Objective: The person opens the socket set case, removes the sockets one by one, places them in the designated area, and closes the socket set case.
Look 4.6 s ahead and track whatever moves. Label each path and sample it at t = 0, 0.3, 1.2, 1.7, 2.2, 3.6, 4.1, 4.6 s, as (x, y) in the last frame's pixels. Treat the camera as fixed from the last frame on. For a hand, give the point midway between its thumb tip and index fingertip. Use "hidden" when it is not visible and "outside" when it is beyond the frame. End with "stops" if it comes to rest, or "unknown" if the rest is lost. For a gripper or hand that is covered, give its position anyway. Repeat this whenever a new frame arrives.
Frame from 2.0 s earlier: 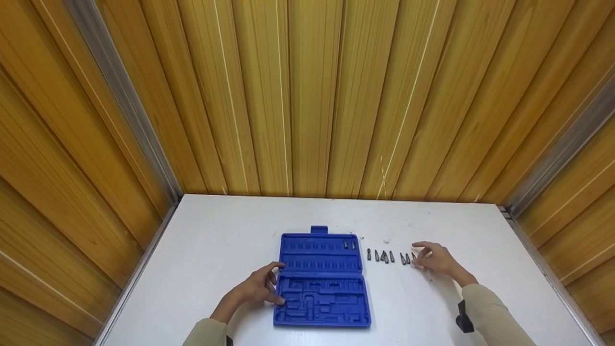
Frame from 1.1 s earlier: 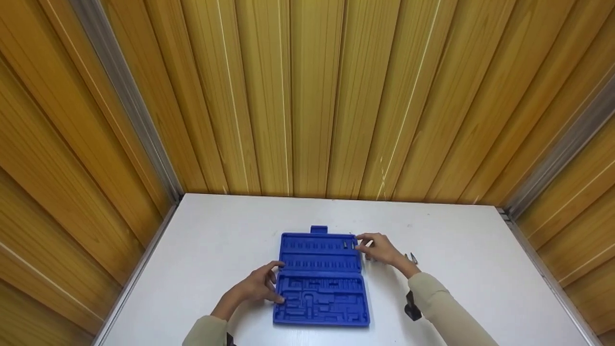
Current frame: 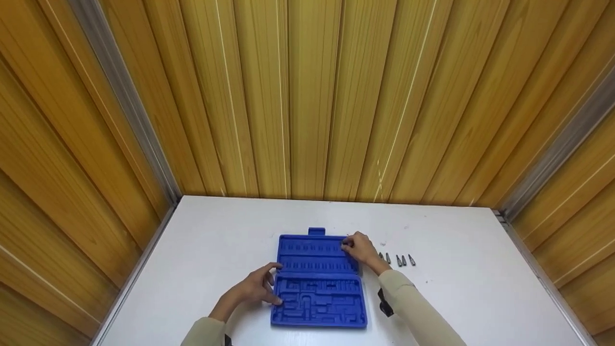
small metal bit socket: (343, 246) (343, 245) (347, 242) (374, 233) (397, 240) (420, 259) stops
right hand: (347, 248) (347, 248) (353, 242) (379, 236) (401, 242) (423, 262) stops

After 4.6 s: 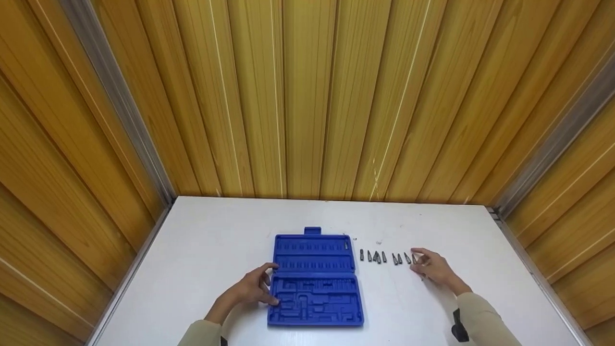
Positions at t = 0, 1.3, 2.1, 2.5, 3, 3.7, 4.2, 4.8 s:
right hand: (417, 261) (367, 247) (350, 245) (351, 246) (351, 246) (351, 246) (352, 249) (354, 239)

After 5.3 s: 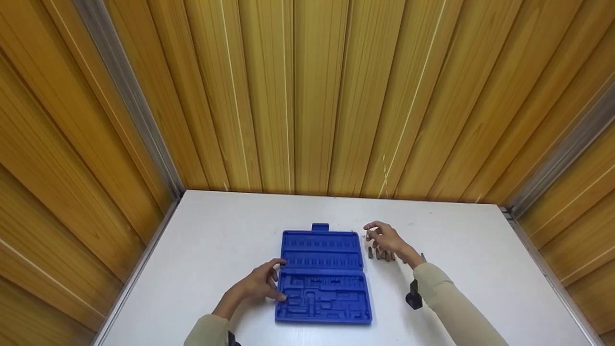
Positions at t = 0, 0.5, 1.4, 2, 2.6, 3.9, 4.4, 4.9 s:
small metal bit socket: (367, 235) (386, 235) (418, 246) (428, 257) (428, 257) (426, 262) stops
left hand: (290, 284) (291, 284) (291, 284) (291, 284) (290, 284) (290, 281) (287, 259) (287, 260)
right hand: (371, 234) (390, 234) (423, 247) (434, 259) (433, 258) (425, 245) (387, 246) (370, 256)

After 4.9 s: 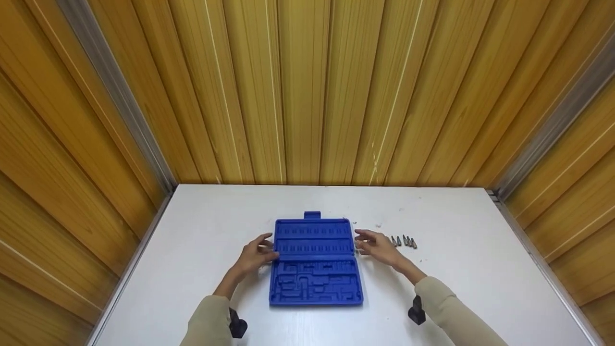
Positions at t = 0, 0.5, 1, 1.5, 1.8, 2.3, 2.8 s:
left hand: (280, 248) (280, 245) (278, 240) (281, 235) (280, 231) (279, 230) (281, 243)
right hand: (361, 241) (357, 237) (353, 233) (349, 231) (352, 225) (355, 224) (354, 236)

